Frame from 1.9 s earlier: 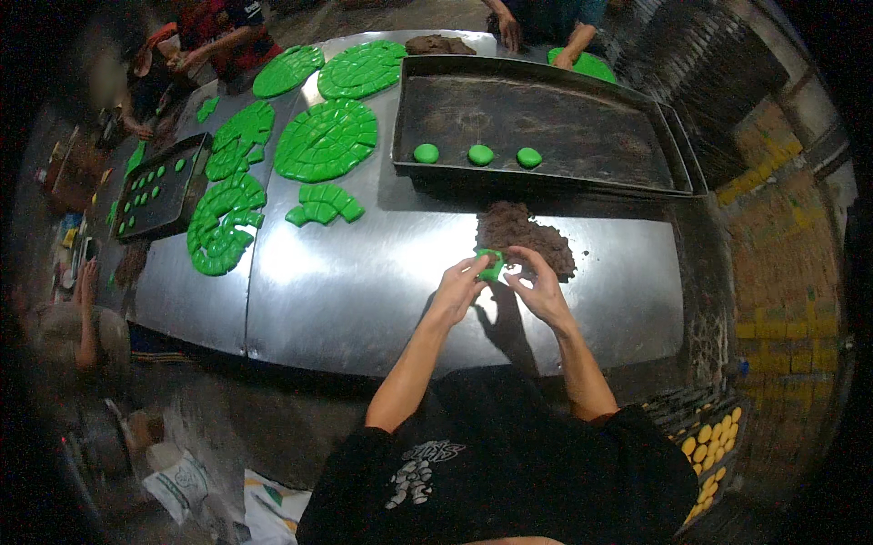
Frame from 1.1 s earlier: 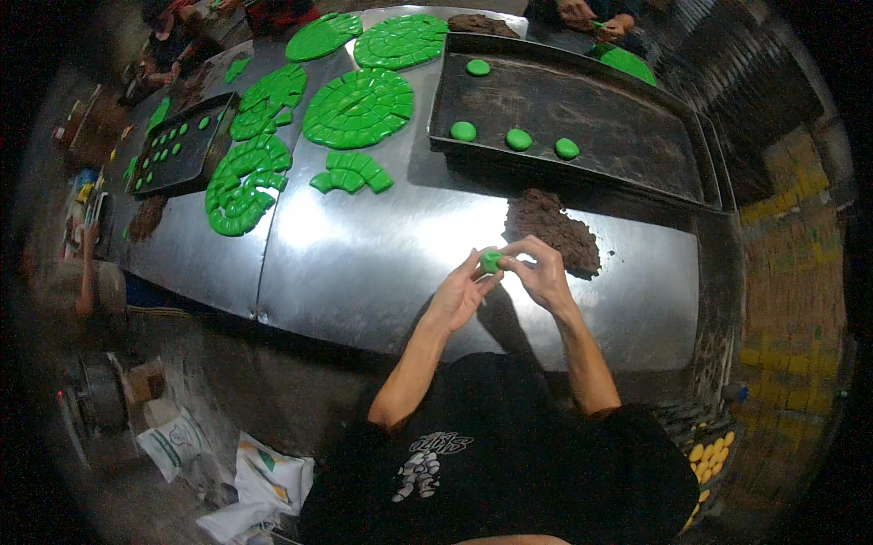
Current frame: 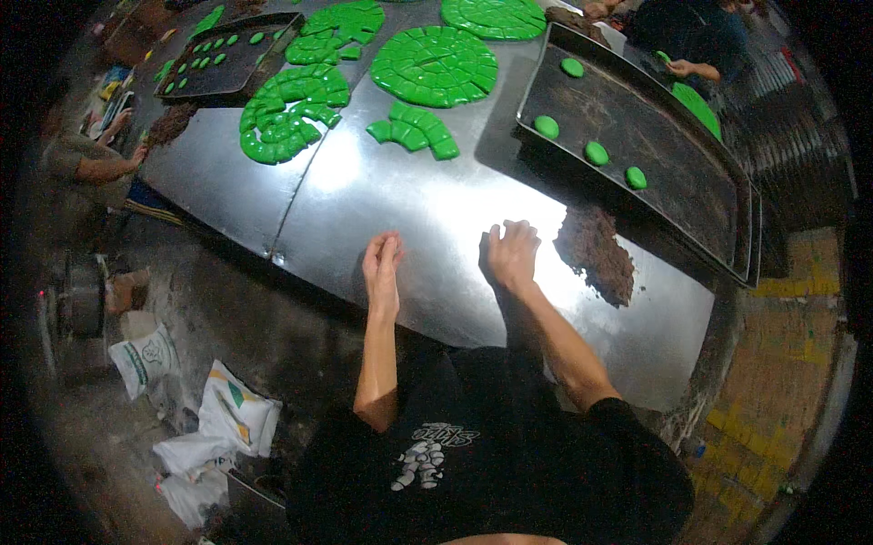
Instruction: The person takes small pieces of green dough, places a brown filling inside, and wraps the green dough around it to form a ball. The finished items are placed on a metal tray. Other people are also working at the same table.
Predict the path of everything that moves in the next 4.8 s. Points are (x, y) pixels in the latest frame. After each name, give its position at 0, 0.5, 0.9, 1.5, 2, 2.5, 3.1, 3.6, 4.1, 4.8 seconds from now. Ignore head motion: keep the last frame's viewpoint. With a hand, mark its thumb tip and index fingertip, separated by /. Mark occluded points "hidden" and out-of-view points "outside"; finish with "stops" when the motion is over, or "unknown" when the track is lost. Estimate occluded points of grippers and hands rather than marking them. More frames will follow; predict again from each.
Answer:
green dough piece: (511, 271) (508, 277) (676, 205) (669, 198) stops
green dough piece: (378, 131) (380, 132) (382, 155) (533, 289) (520, 285) (549, 287) (539, 267) (527, 273) (507, 270) (495, 266)
left hand: (389, 236)/(392, 229) (380, 135)/(368, 128) (380, 155)/(371, 146) (525, 287)/(527, 276) (518, 282)/(514, 278) (547, 278)/(546, 278) (538, 266)/(542, 257) (520, 273)/(529, 259) (502, 254)/(508, 252) (439, 241)/(438, 229)
right hand: (498, 228)/(510, 223) (516, 280)/(520, 264) (674, 207)/(682, 201) (538, 295)/(538, 285) (615, 301)/(625, 293) (610, 302)/(607, 290) (546, 284)/(555, 259) (534, 287)/(535, 271) (519, 274)/(521, 260) (508, 260)/(508, 255)

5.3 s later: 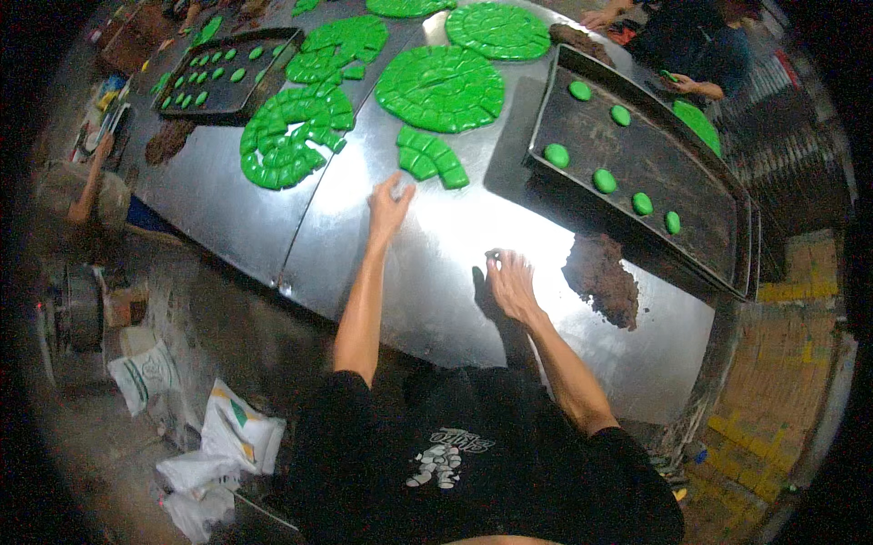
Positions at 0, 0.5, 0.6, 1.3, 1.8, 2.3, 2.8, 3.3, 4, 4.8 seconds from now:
green dough piece: (583, 278) (646, 262) (690, 250) (692, 236) stops
green dough piece: (408, 155) (398, 166) (398, 184) (556, 321) (536, 317) (565, 316) (564, 300) (551, 308) (517, 302) (614, 292)
left hand: (412, 187)/(398, 177) (399, 170)/(386, 163) (396, 187)/(382, 177) (542, 321)/(543, 303) (534, 318)/(529, 309) (560, 304)/(560, 304) (558, 294)/(562, 289) (550, 309)/(555, 290) (519, 290)/(521, 281) (412, 191)/(407, 185)
right hand: (487, 271)/(496, 258) (642, 273)/(648, 262) (682, 256)/(690, 248) (547, 328)/(550, 311) (615, 314)/(627, 302) (592, 317)/(594, 302) (567, 316)/(577, 294) (559, 323)/(562, 303) (528, 301)/(530, 292) (495, 285)/(502, 272)

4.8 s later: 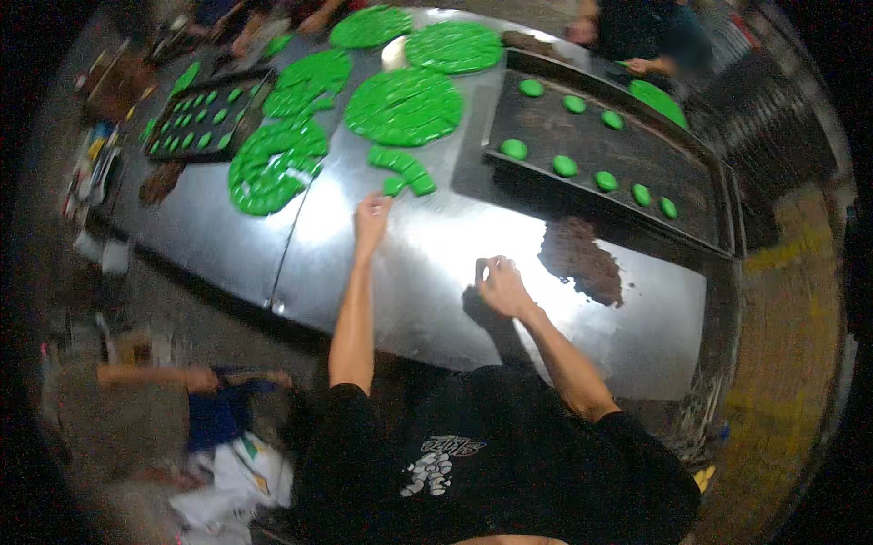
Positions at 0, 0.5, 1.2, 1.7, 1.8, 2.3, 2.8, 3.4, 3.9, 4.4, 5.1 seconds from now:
green dough piece: (591, 268) (632, 261) (706, 231) stops
green dough piece: (393, 187) (408, 210) (439, 258) (512, 264) (545, 283) (534, 310) (531, 297) (557, 292) (553, 276) (549, 287) (509, 281)
left hand: (390, 198)/(385, 194) (407, 209)/(395, 199) (434, 257)/(425, 245) (505, 269)/(494, 251) (532, 289)/(527, 271) (537, 315)/(530, 310) (533, 296)/(532, 292) (556, 286)/(554, 284) (547, 272)/(552, 270) (541, 284)/(543, 266) (498, 276)/(499, 269)
right hand: (477, 278)/(483, 266) (637, 267)/(641, 262) (649, 214)/(656, 194) (616, 232)/(618, 213) (556, 297)/(554, 270) (610, 302)/(618, 289) (617, 299)/(620, 293) (615, 298)/(611, 288) (557, 295)/(561, 273) (561, 292)/(563, 271) (515, 287)/(514, 280)

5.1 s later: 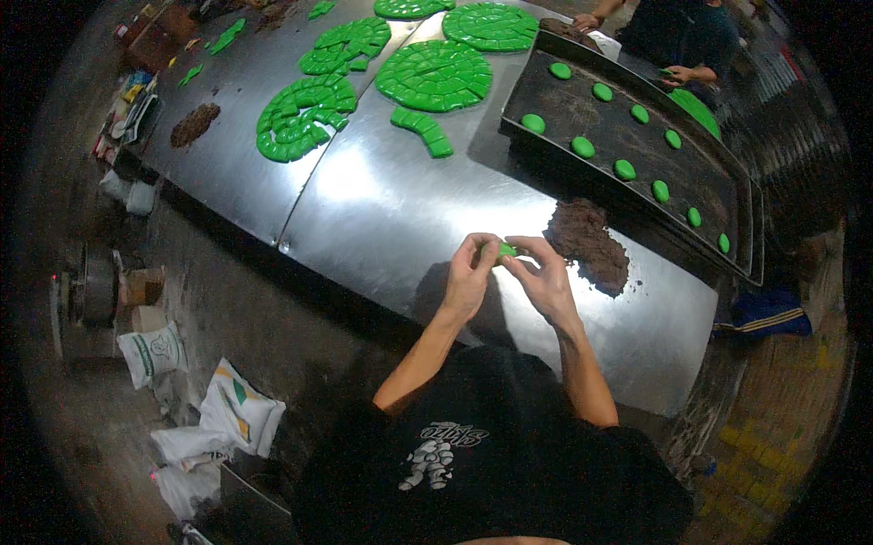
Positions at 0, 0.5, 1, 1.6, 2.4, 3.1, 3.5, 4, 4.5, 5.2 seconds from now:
green dough piece: (505, 252) (495, 268) (488, 271) (565, 87) (550, 94) stops
green dough piece: (442, 149) (442, 149) (442, 149) (461, 181) (530, 285) (512, 259) (574, 286) (579, 338) (568, 325) (527, 260)
left hand: (493, 244)/(496, 239) (414, 247)/(415, 235) (439, 171)/(428, 167) (463, 186)/(452, 174) (528, 287)/(524, 282) (515, 258)/(513, 253) (573, 277)/(570, 282) (578, 327)/(579, 331) (565, 318)/(572, 312) (524, 253)/(525, 254)
right hand: (508, 257)/(508, 250) (512, 228)/(518, 224) (493, 279)/(495, 258) (564, 97)/(568, 83) (611, 288)/(622, 278) (631, 270)/(628, 268) (579, 289)/(587, 278) (568, 348)/(592, 333) (565, 335)/(576, 326) (531, 270)/(534, 263)

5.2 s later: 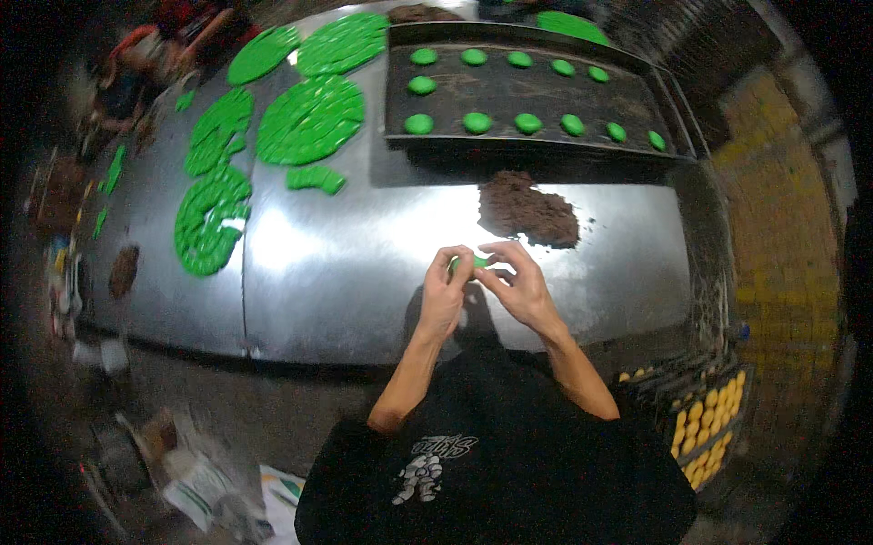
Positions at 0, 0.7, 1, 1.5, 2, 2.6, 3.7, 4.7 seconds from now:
green dough piece: (472, 263) (455, 270) (450, 272) (489, 117) (472, 84) stops
green dough piece: (334, 183) (334, 183) (334, 183) (324, 178) (401, 251) (481, 279) (463, 272) (480, 251)
left hand: (467, 256)/(468, 256) (342, 293)/(346, 287) (345, 201)/(342, 206) (335, 175)/(321, 186) (401, 262)/(393, 251) (478, 282)/(473, 278) (457, 273)/(457, 267) (477, 243)/(483, 243)
right hand: (480, 270)/(480, 262) (416, 264)/(426, 247) (447, 279)/(448, 262) (493, 125)/(495, 110) (451, 187)/(449, 169) (580, 231)/(579, 212) (589, 222)/(592, 216) (494, 254)/(490, 229)

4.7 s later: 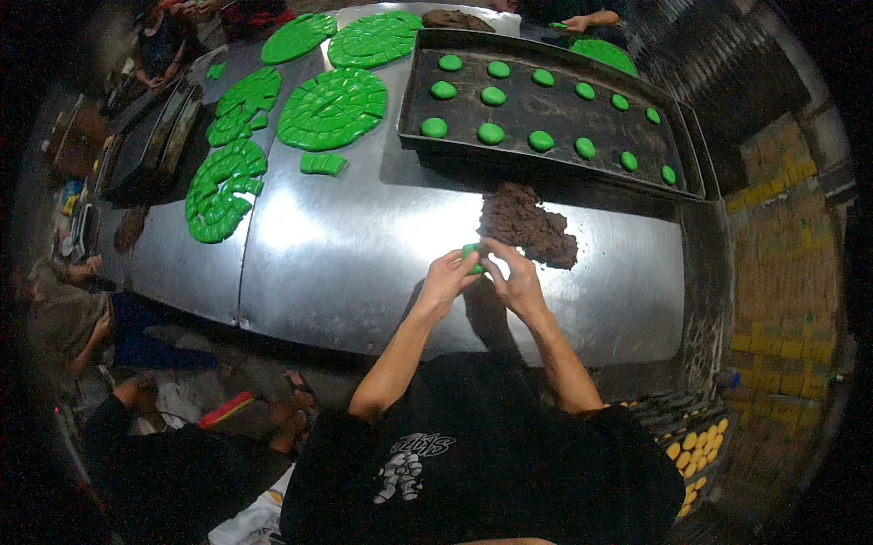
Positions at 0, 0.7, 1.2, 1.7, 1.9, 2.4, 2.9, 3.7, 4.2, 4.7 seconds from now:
green dough piece: (473, 259) (471, 265) (434, 270) (412, 280) (415, 278) (426, 279) (433, 280) (542, 106) stops
green dough piece: (308, 163) (308, 163) (308, 163) (308, 163) (308, 163) (308, 163) (299, 170) (340, 250) (467, 288) (449, 279)
left hand: (473, 251)/(480, 252) (472, 269)/(469, 241) (426, 262)/(437, 256) (407, 268)/(410, 264) (409, 269)/(411, 263) (328, 289)/(332, 281) (298, 174)/(289, 170) (341, 254)/(338, 245) (467, 291)/(466, 283) (446, 281)/(444, 271)
right hand: (488, 263)/(488, 239) (484, 260)/(480, 246) (438, 275)/(436, 260) (423, 279)/(421, 267) (420, 275)/(417, 268) (424, 243)/(438, 236) (440, 289)/(433, 274) (512, 149)/(512, 129) (519, 256)/(522, 239) (554, 226)/(558, 218)

